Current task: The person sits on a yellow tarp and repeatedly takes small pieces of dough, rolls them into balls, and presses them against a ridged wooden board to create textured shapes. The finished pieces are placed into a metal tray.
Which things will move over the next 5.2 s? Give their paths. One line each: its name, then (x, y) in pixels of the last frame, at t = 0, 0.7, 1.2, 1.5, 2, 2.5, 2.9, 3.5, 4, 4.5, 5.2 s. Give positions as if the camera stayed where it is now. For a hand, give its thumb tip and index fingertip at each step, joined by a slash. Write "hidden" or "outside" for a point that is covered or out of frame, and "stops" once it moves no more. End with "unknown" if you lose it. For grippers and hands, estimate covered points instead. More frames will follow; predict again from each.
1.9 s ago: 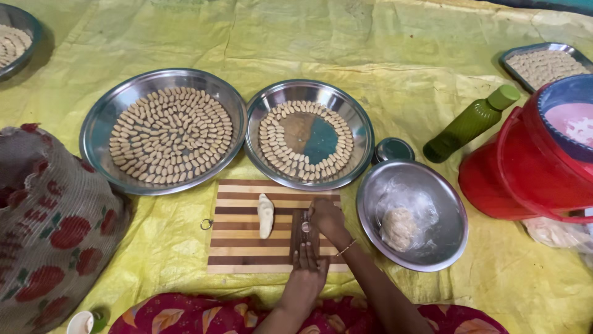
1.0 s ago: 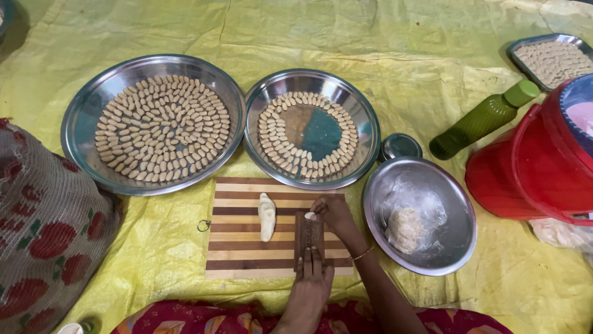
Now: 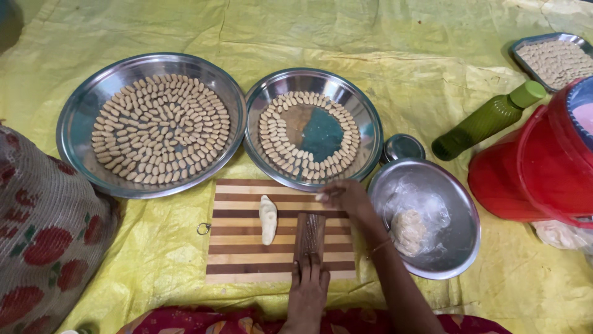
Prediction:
elongated dough lump: (268, 220) (270, 218) (271, 218) (274, 209) (303, 232) (295, 248) (291, 243) (260, 207) (247, 218) stops
small dough piece: (321, 197) (318, 157) hidden hidden hidden hidden hidden hidden hidden hidden hidden
small dough piece: hidden hidden hidden hidden hidden hidden (312, 236) (330, 221) hidden hidden hidden
left hand: (320, 284)/(319, 264) (273, 208)/(270, 201) (272, 208)/(259, 198) (278, 214)/(259, 188) (301, 239)/(293, 200) (310, 243)/(310, 240) (302, 239)/(304, 237) (271, 212)/(257, 201) (282, 203)/(295, 188) (246, 210)/(283, 188) (243, 210)/(272, 187)
right hand: (325, 200)/(322, 193) (322, 155)/(316, 152) (324, 149)/(321, 146) (336, 176)/(334, 175) (314, 240)/(310, 223) (309, 239)/(309, 231) (307, 239)/(307, 228) (329, 223)/(328, 213) (303, 240)/(291, 231) (279, 275)/(279, 230) (275, 279)/(274, 238)

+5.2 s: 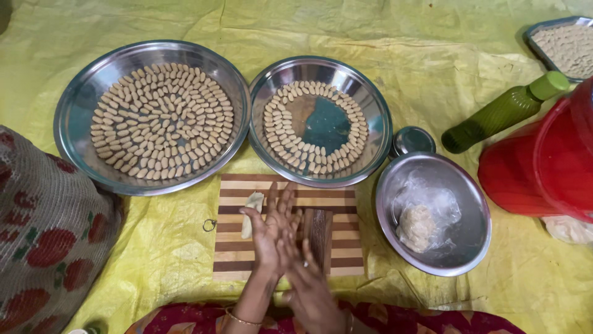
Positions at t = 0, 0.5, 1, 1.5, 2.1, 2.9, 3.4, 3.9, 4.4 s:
small dough piece: hidden hidden hidden hidden (329, 231) (335, 240) (336, 247) (317, 235) (312, 230)
ridged dark wooden board: (318, 241) (318, 241) (318, 241) (318, 241) (323, 257) (329, 267) (329, 265) (324, 256) (319, 252)
left hand: (247, 210)/(277, 184) (249, 211)/(285, 184) (247, 211)/(285, 184) (249, 210)/(286, 188) (322, 278)/(314, 247) (322, 294)/(332, 278) (321, 295)/(327, 269) (320, 292)/(327, 267) (314, 292)/(321, 263)
right hand: (282, 283)/(281, 240) (281, 272)/(281, 236) (282, 277)/(277, 238) (282, 269)/(282, 238) (333, 229)/(326, 225) (330, 244)/(333, 237) (333, 252)/(334, 244) (313, 240)/(318, 234) (317, 224)/(322, 219)

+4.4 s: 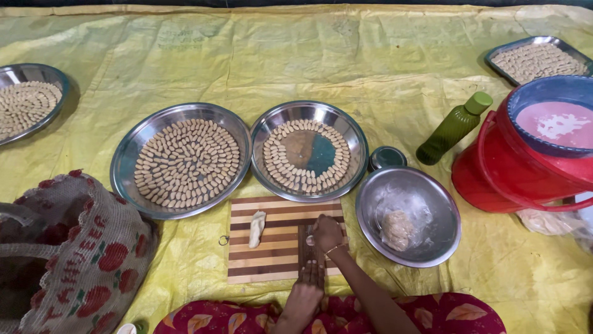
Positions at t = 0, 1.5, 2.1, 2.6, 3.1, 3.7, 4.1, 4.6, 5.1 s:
elongated dough lump: (257, 229) (257, 229) (257, 229) (257, 220) (269, 224) (274, 236) (275, 237) (274, 234) (279, 227)
small dough piece: (310, 240) (323, 177) (320, 179) (318, 174) stops
left hand: (314, 291)/(317, 265) (324, 271)/(320, 260) (325, 266)/(317, 257) (269, 225)/(254, 211) (273, 224)/(261, 208) (287, 222)/(288, 212) (289, 226)/(291, 218) (286, 225)/(287, 215) (288, 225)/(290, 211)
right hand: (315, 235)/(318, 230) (328, 174)/(322, 172) (324, 173)/(322, 173) (324, 200)/(323, 195) (305, 223)/(305, 217) (289, 225)/(288, 217) (293, 224)/(291, 219) (290, 226)/(288, 218) (292, 217)/(293, 221)

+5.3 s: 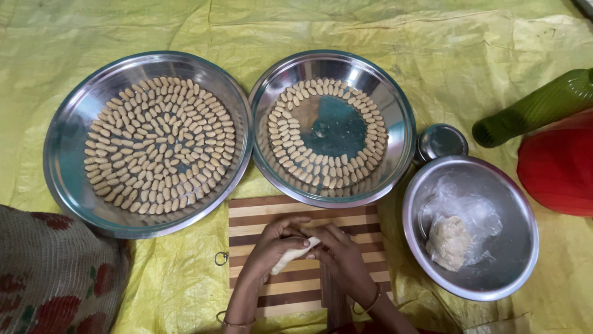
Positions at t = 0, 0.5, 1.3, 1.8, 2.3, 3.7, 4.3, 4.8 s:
elongated dough lump: (294, 255) (297, 252) (274, 245) (259, 241) stops
small dough piece: hidden (320, 245) (329, 226) (321, 236) (328, 238) (328, 227) (314, 233) (328, 315)
left hand: (307, 244)/(309, 220) (313, 244)/(313, 218) (278, 217)/(280, 211) (316, 237)/(316, 233) (326, 246)/(325, 234) (314, 231)/(330, 217) (320, 237)/(313, 236) (301, 296)/(320, 291)
right hand: (310, 256)/(306, 233) (319, 246)/(317, 239) (331, 235)/(328, 225) (326, 235)/(326, 236) (334, 233)/(329, 234) (331, 231)/(333, 229) (327, 237)/(325, 231) (335, 325)/(340, 320)

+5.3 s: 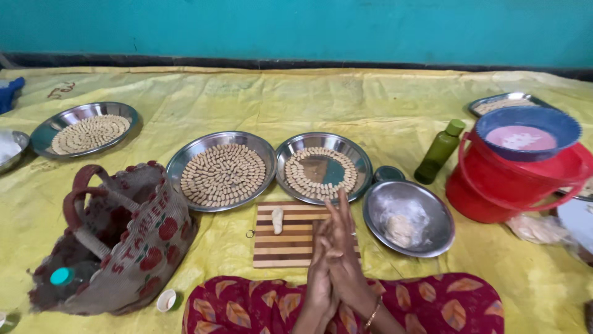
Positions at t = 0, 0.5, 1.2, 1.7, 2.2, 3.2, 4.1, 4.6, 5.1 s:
left hand: (336, 250)/(332, 221) (306, 235)/(318, 195) (321, 231)/(334, 199) (359, 238)/(357, 210) outside/(368, 323) (329, 306)/(328, 296) (285, 220)/(310, 214) (280, 238)/(296, 217) (276, 236)/(291, 226)
right hand: (326, 243)/(328, 204) (370, 282)/(336, 205) (385, 266)/(356, 204) (403, 303)/(407, 282) outside outside (295, 227)/(290, 218) (289, 243)/(275, 232) (282, 236)/(285, 220)

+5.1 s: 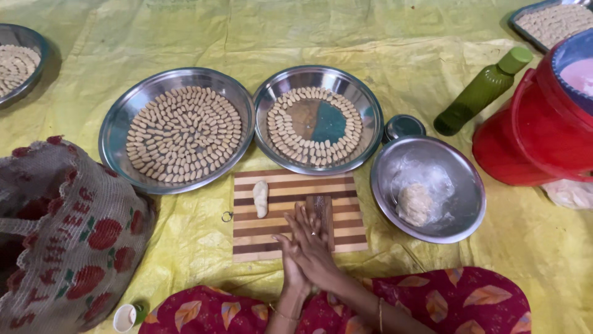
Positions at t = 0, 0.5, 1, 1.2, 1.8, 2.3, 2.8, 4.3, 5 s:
small dough piece: hidden hidden (354, 197) (347, 205) (333, 208) (326, 214) (323, 217) (324, 196) (344, 139)
ridged dark wooden board: (321, 221) (321, 221) (317, 214) (319, 215) (320, 215) (321, 218) (320, 220) (323, 221) (316, 204)
left hand: (277, 240)/(296, 215) (262, 227)/(271, 213) (326, 258)/(333, 247) (325, 259)/(332, 241) (346, 257)/(331, 229) (324, 263)/(334, 236) (319, 259)/(335, 236) (329, 262)/(337, 239) (320, 225)/(313, 193)
right hand: (286, 245)/(288, 215) (307, 242)/(301, 239) (356, 195)/(351, 196) (360, 193)/(349, 198) (335, 210)/(331, 204) (325, 218)/(325, 211) (323, 224)/(326, 215) (321, 196)/(326, 192) (345, 139)/(342, 133)

